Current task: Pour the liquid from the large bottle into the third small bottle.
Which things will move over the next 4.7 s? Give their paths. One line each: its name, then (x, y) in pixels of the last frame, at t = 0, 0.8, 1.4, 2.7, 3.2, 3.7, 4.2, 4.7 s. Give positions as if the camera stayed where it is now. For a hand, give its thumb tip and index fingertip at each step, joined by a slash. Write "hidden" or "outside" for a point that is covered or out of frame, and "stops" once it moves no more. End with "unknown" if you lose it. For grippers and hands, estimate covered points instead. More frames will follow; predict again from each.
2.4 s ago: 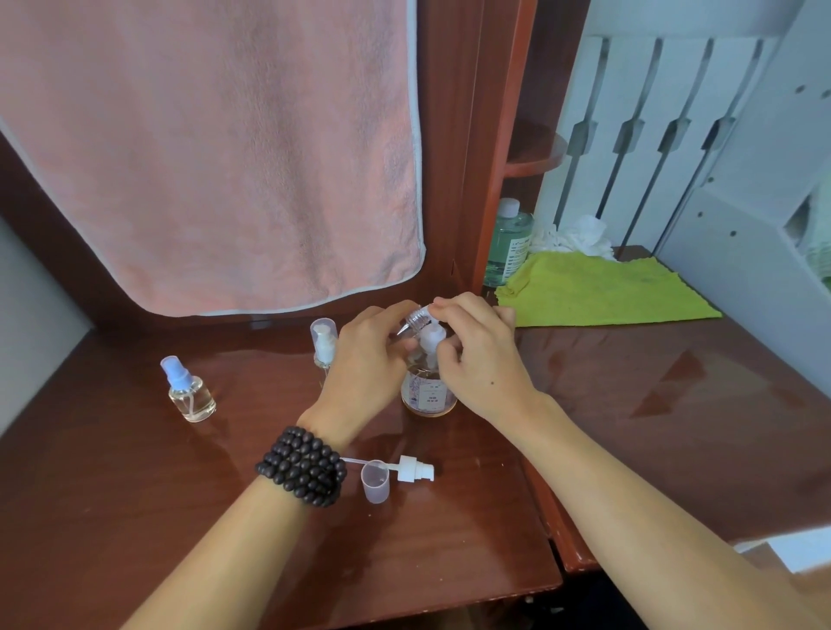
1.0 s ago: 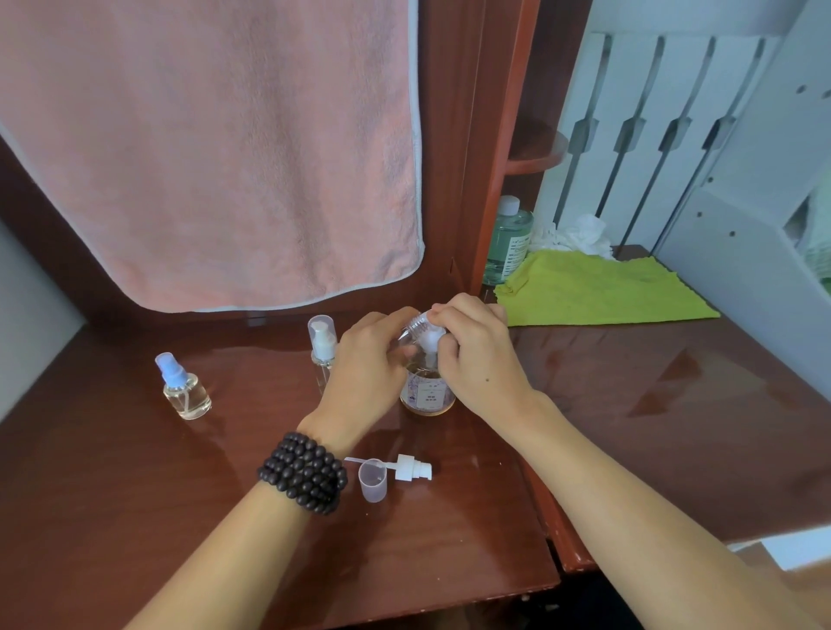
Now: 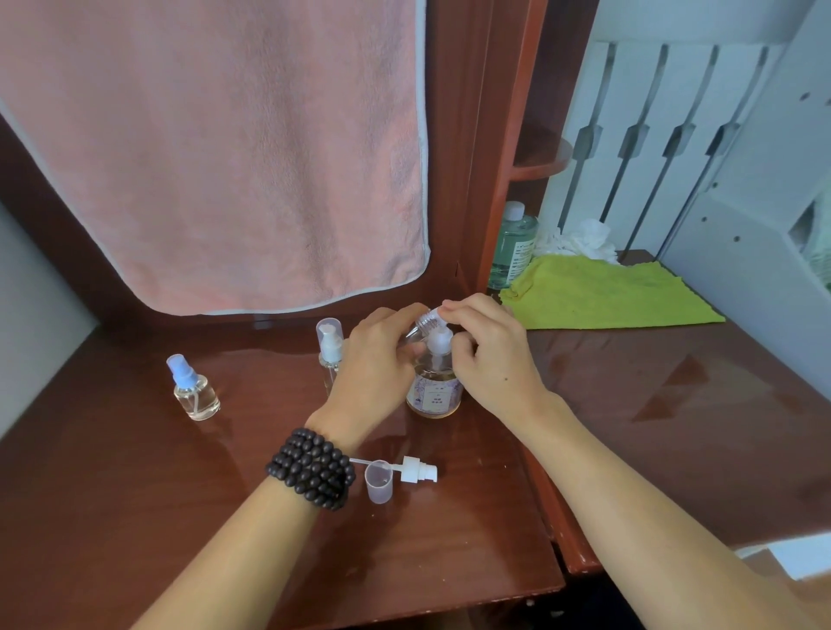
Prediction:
left hand: (416, 342)/(435, 310) (414, 347)/(434, 317) (413, 346)/(431, 320) (413, 344)/(431, 321) (415, 343)/(430, 318) (414, 348)/(428, 327) (414, 347)/(430, 321) (416, 343)/(433, 318)

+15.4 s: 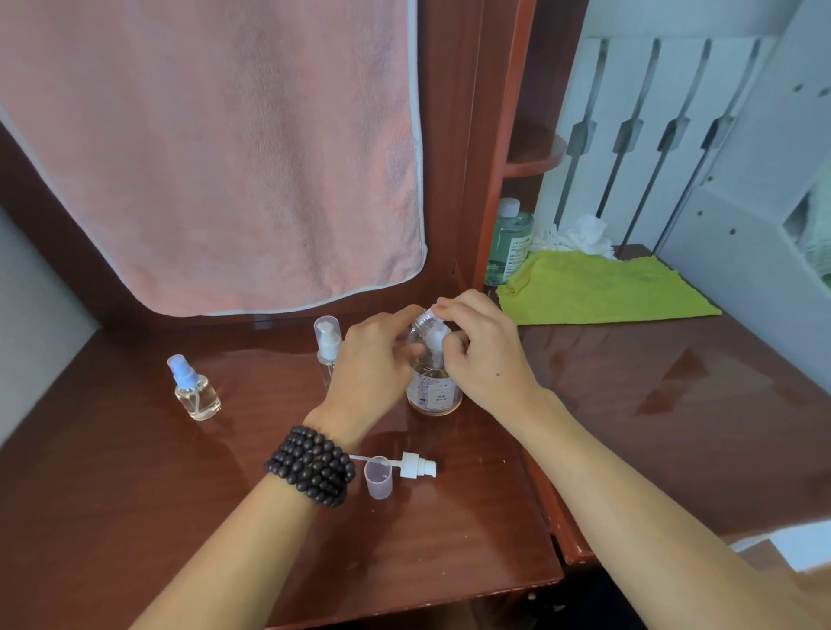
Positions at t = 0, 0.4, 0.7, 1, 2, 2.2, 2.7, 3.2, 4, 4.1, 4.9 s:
right hand: (467, 329)/(436, 307) (464, 332)/(438, 315) (458, 329)/(438, 310) (451, 331)/(437, 321) (449, 311)/(435, 319) (459, 314)/(440, 328) (446, 330)/(434, 322) (446, 338)/(435, 312) (466, 341)/(437, 320) (465, 342)/(436, 321) (471, 336)/(438, 310)

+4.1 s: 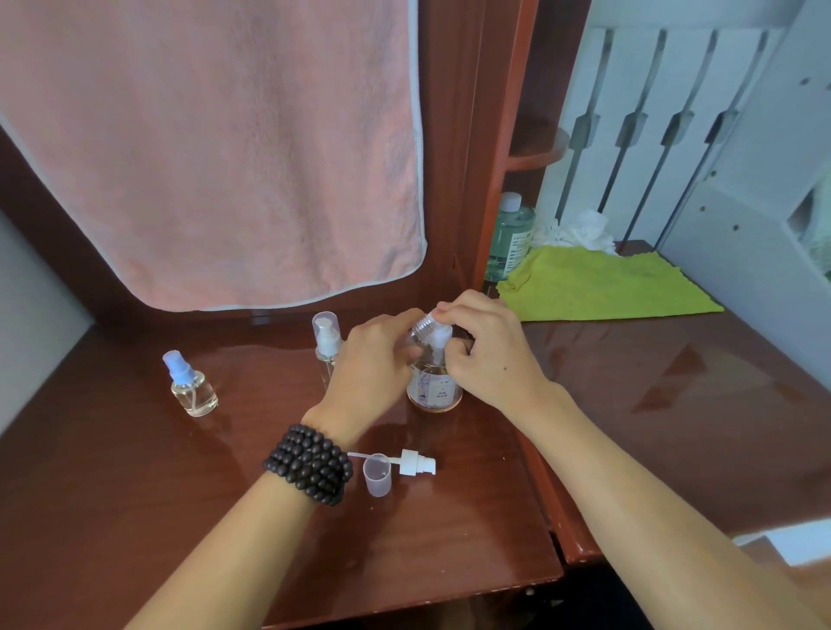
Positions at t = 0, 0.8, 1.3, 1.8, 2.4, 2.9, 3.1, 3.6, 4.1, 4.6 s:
right hand: (465, 338)/(436, 317) (472, 332)/(439, 306) (472, 333)/(437, 311) (474, 329)/(439, 313) (473, 331)/(440, 313) (474, 329)/(438, 309) (472, 333)/(439, 312) (470, 330)/(438, 311) (473, 326)/(440, 304) (473, 323)/(437, 302)

